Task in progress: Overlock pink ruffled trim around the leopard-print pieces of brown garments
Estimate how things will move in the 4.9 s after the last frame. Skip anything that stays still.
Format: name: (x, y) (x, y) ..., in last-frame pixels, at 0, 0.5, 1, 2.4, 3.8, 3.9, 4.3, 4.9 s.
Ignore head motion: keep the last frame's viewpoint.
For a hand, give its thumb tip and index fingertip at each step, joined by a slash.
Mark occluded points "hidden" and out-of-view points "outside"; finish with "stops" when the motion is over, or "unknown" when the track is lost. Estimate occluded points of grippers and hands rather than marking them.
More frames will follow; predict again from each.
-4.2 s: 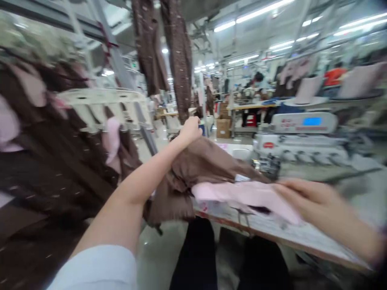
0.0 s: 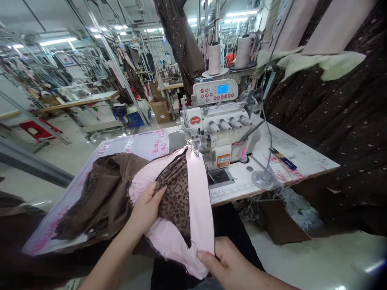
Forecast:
brown leopard-print garment with pink trim: (148, 201) (150, 189) (150, 182) (147, 200) (149, 210) (151, 206) (124, 196) (143, 204)
left hand: (166, 184)/(169, 176) (165, 157)/(166, 153) (189, 180)/(189, 185) (165, 179)/(166, 189) (172, 249)/(182, 233) (161, 209)/(166, 192) unknown
right hand: (199, 252)/(210, 266) (198, 210)/(206, 221) (195, 176)/(202, 185) (200, 231)/(209, 251) (206, 261)/(207, 279) (209, 260)/(208, 277) (186, 250)/(190, 271) (195, 245)/(195, 261)

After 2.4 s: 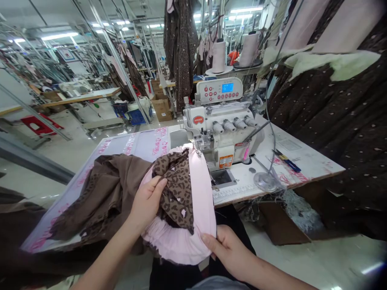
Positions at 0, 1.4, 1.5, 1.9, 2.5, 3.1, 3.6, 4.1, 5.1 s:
brown leopard-print garment with pink trim: (148, 201) (150, 213) (152, 208) (125, 197) (144, 205) (150, 197) (144, 182) (145, 192) (156, 213)
left hand: (167, 180)/(167, 190) (174, 254)/(183, 236) (161, 211)/(167, 192) unknown
right hand: (202, 235)/(210, 255) (209, 267)/(209, 285) (212, 267)/(210, 284) (187, 255)/(191, 276) (196, 249)/(197, 264) (201, 223)/(208, 245) (195, 175)/(201, 188) (195, 181)/(204, 193) (197, 260)/(192, 264)

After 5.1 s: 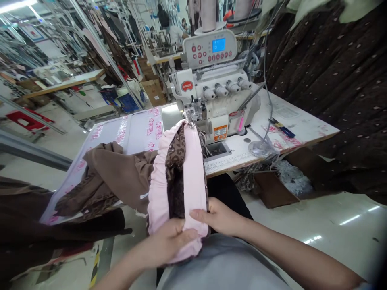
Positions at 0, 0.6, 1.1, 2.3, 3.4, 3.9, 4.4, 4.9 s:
brown leopard-print garment with pink trim: (151, 181) (145, 179) (142, 158) (147, 168) (138, 153) (144, 147) (133, 155) (132, 157)
left hand: (195, 223)/(195, 236) (163, 157)/(162, 167) (155, 126)/(158, 132) (186, 180)/(186, 187) (205, 168)/(213, 159) unknown
right hand: (191, 213)/(189, 218) (194, 207)/(193, 219) (190, 166)/(188, 175) (192, 191)/(193, 204) (183, 140)/(190, 150) (209, 112)/(200, 137) (186, 156)/(192, 169) (187, 156)/(194, 168)

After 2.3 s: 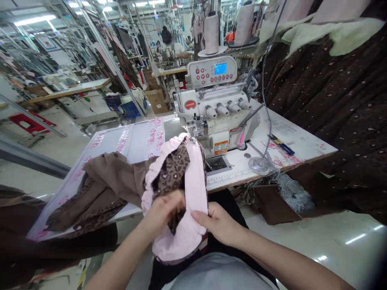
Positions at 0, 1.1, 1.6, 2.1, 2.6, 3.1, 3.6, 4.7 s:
brown leopard-print garment with pink trim: (148, 185) (141, 172) (147, 166) (135, 172) (133, 172) (134, 169) (146, 199) (139, 190)
left hand: (187, 199)/(186, 206) (207, 188)/(215, 178) unknown
right hand: (193, 214)/(193, 226) (186, 158)/(193, 169) (212, 132)/(202, 157) (188, 174)/(193, 186) (189, 174)/(195, 186) (187, 157)/(194, 168) (203, 246)/(206, 259) (190, 227)/(197, 239)

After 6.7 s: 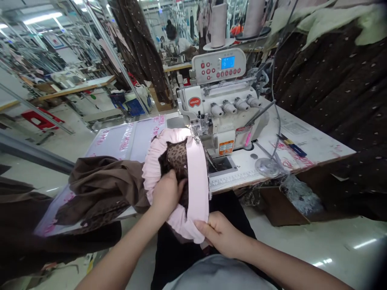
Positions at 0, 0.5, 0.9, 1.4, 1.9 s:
brown leopard-print garment with pink trim: (148, 185) (147, 176) (146, 162) (141, 161) (125, 165)
left hand: (179, 178)/(176, 178) (162, 158)/(158, 168) (158, 134)/(159, 140) (185, 165)/(192, 147) (164, 150)/(171, 147)
right hand: (197, 222)/(207, 240) (198, 200)/(209, 218) (195, 165)/(204, 180) (195, 160)/(196, 171) (284, 142)/(288, 141)

